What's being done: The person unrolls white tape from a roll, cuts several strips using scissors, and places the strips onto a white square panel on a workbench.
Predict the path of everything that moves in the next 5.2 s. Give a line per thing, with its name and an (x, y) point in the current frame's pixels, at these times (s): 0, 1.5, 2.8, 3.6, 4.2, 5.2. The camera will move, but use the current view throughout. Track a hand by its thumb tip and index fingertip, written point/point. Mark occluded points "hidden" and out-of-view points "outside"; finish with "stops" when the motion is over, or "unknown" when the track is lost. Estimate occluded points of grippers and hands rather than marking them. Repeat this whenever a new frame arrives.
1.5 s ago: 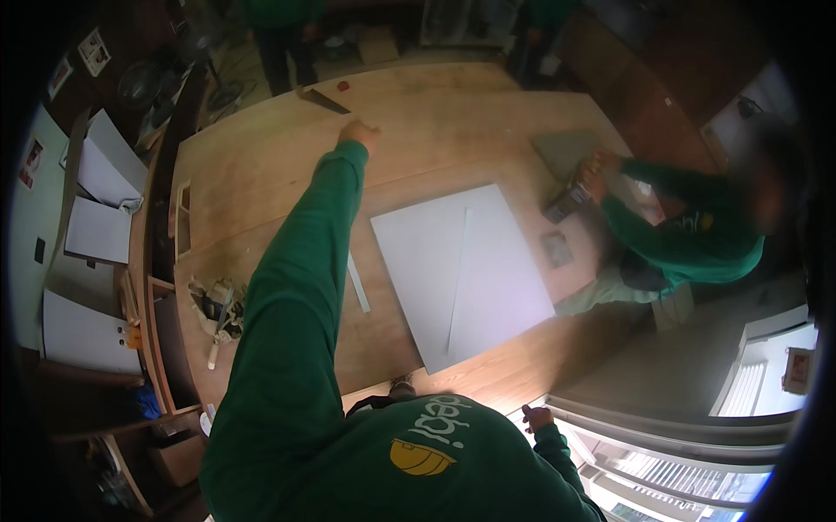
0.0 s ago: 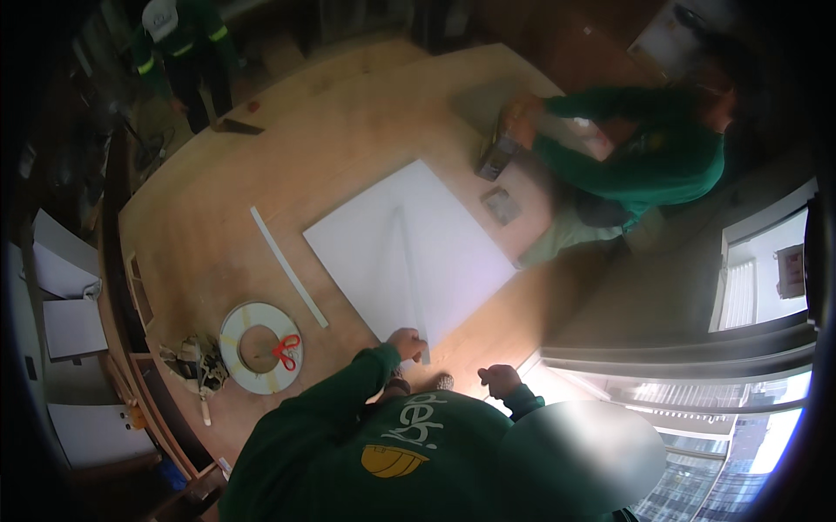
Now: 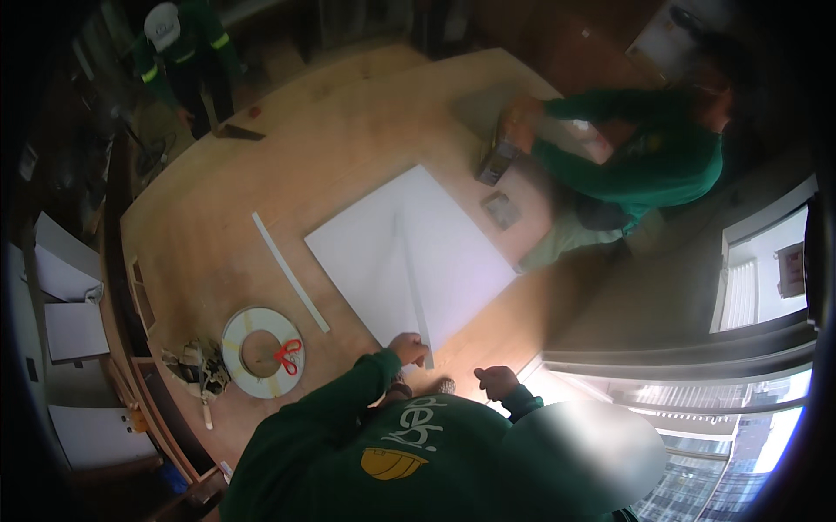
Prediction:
white tape strip: (414, 290) (443, 284) (432, 296) (450, 333) (529, 261) (412, 226)
left hand: (427, 348)/(422, 353) (457, 326)/(468, 319) (411, 275)/(417, 269) (347, 257)/(352, 255) (400, 353)/(405, 346) (417, 234)/(414, 231)
right hand: (477, 378)/(480, 384) (451, 338)/(446, 340) (502, 384)/(498, 395) (542, 394)/(539, 401) (593, 166)/(586, 163) (484, 256)/(496, 259)

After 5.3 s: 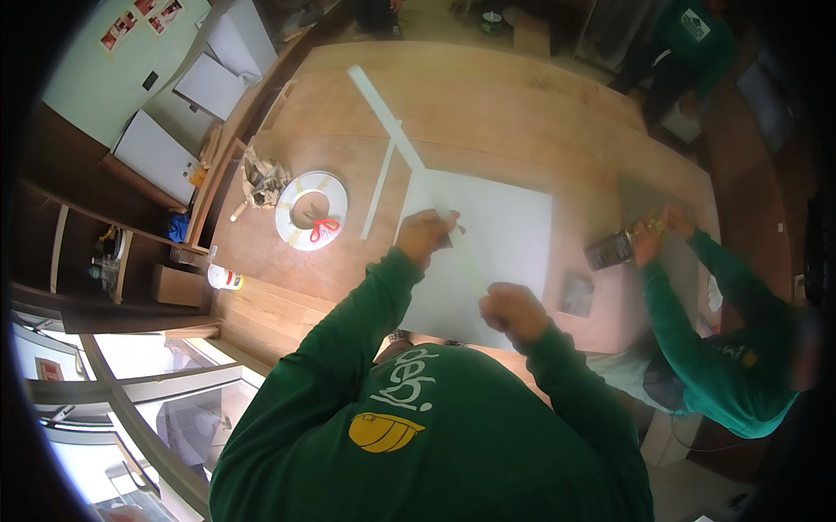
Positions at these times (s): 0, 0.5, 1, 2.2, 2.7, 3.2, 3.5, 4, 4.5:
white tape strip: (425, 180) (476, 262) (470, 283) (394, 167) (397, 175) stops
red-handled scissors: (319, 224) (319, 224) (319, 224) (319, 224) (319, 224) (319, 224) (319, 224) (324, 221) (386, 230)
left hand: (451, 217)/(456, 216) (427, 175)/(431, 174) (391, 173)/(397, 175) (308, 259)/(314, 256) (321, 246)/(324, 249) (358, 204)/(384, 211) (318, 230)/(319, 231) (296, 224)/(279, 218) (299, 226)/(282, 212)
right hand: (486, 301)/(494, 315) (538, 383)/(547, 394) (544, 406)/(566, 417) (393, 228)/(399, 227) (368, 247)/(381, 249) (354, 235)/(372, 212) (379, 326)/(386, 332) (317, 241)/(325, 222) (386, 250)/(397, 233)

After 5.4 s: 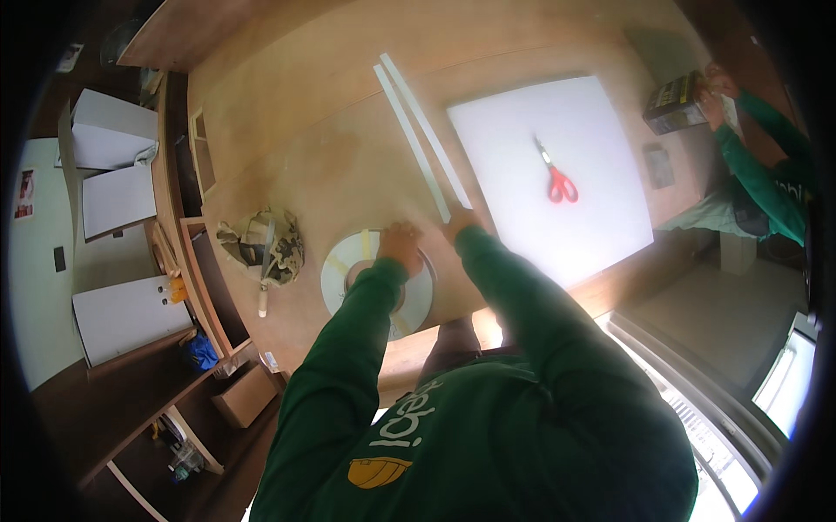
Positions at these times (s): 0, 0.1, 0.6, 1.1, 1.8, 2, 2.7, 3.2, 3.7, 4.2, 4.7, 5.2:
white tape strip: (413, 141) (412, 143) (493, 226) (600, 353) (645, 429) (636, 440) (656, 461) (625, 478) (621, 473) (608, 470) (601, 458) (606, 460)
roll of white tape: (376, 283) (375, 283) (375, 289) (382, 299) stops
left hand: (416, 254)/(419, 236) (418, 253)/(419, 239) (373, 206)/(371, 201) (192, 297)/(190, 298) (410, 507)/(404, 497) (431, 510)/(424, 502) unknown
right hand: (444, 221)/(454, 212) (445, 222)/(454, 215) (543, 265)/(540, 265) (642, 351)/(637, 340) (641, 454)/(647, 439) (632, 468)/(634, 450) (677, 463)/(675, 452) (664, 480)/(665, 472) (661, 471)/(662, 461) (657, 465)/(656, 455) (652, 462)/(648, 456) (631, 454)/(630, 454)

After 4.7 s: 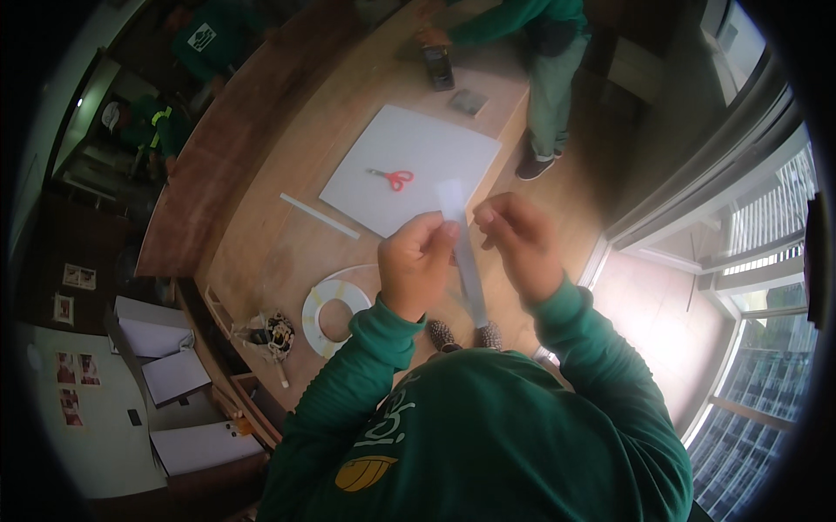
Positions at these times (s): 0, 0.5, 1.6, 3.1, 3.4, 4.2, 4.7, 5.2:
white tape strip: (470, 277) (469, 273) (416, 270) (417, 269) (418, 274) (424, 273) (470, 210) (467, 200)
left hand: (453, 226)/(455, 223) (451, 229)/(447, 229) (355, 222)/(347, 174) (350, 208)/(360, 162) (358, 214)/(363, 170) (371, 200)/(367, 179) (463, 236)/(461, 201) (456, 237)/(440, 218)
right hand: (482, 216)/(479, 220) (486, 243)/(487, 244) (438, 284)/(431, 303) (435, 286)/(429, 310) (437, 286)/(431, 309) (440, 280)/(431, 304) (507, 134)/(484, 135) (531, 123)/(505, 116)

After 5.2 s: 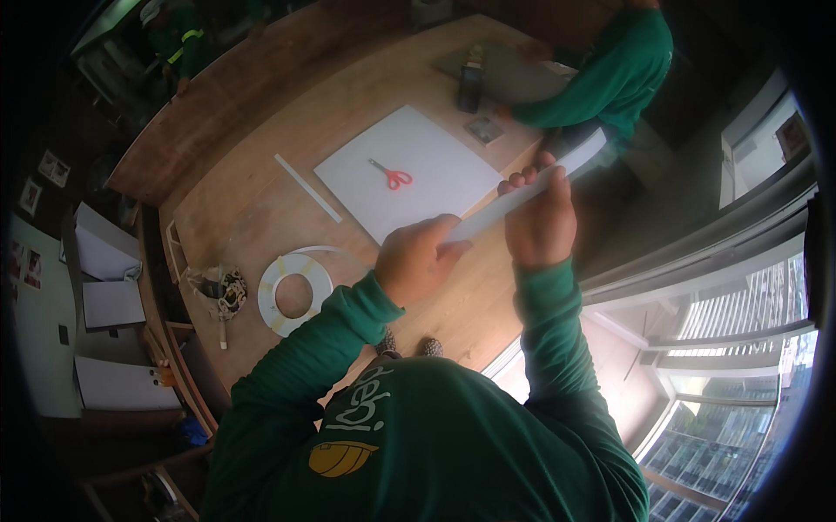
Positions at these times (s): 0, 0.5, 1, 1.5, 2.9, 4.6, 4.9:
white tape strip: (487, 217) (489, 217) (452, 242) (419, 263) (393, 284) (338, 274) (323, 258)
left hand: (466, 246)/(457, 224) (460, 244)/(451, 226) (430, 256)/(428, 241) (385, 275)/(389, 254) (382, 291)/(379, 283) (316, 268)/(341, 255) (301, 250)/(318, 240)
right hand: (565, 171)/(544, 157) (561, 181)/(542, 166) (478, 255)/(479, 232) (474, 280)/(472, 267) (414, 297)/(417, 301) (354, 283)/(353, 292) (333, 264)/(336, 272)

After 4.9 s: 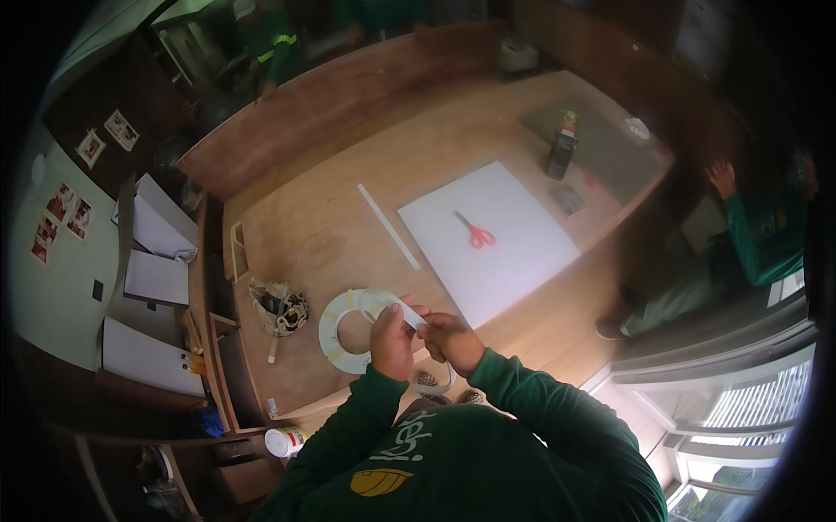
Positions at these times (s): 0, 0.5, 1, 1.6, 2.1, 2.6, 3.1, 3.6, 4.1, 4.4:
white tape strip: (411, 317) (393, 291) (384, 292) (364, 301) (358, 332) (367, 352) (377, 366) (371, 364) (382, 363) (387, 371)
left hand: (392, 306)/(407, 296) (366, 279)/(383, 272) (360, 281)/(372, 275) (346, 291)/(365, 284) (332, 304)/(346, 306) (368, 353)/(377, 364) (388, 362)/(380, 366) (379, 362)/(366, 359) (384, 362)/(387, 368) (381, 361)/(395, 364)
right hand: (422, 326)/(423, 334) (407, 305)/(405, 310) (395, 306)/(396, 314) (374, 314)/(374, 320) (369, 326)/(375, 336) (371, 347)/(368, 342) (380, 354)/(379, 351) (373, 352)/(373, 351) (380, 351)/(380, 350) (386, 353)/(387, 352)

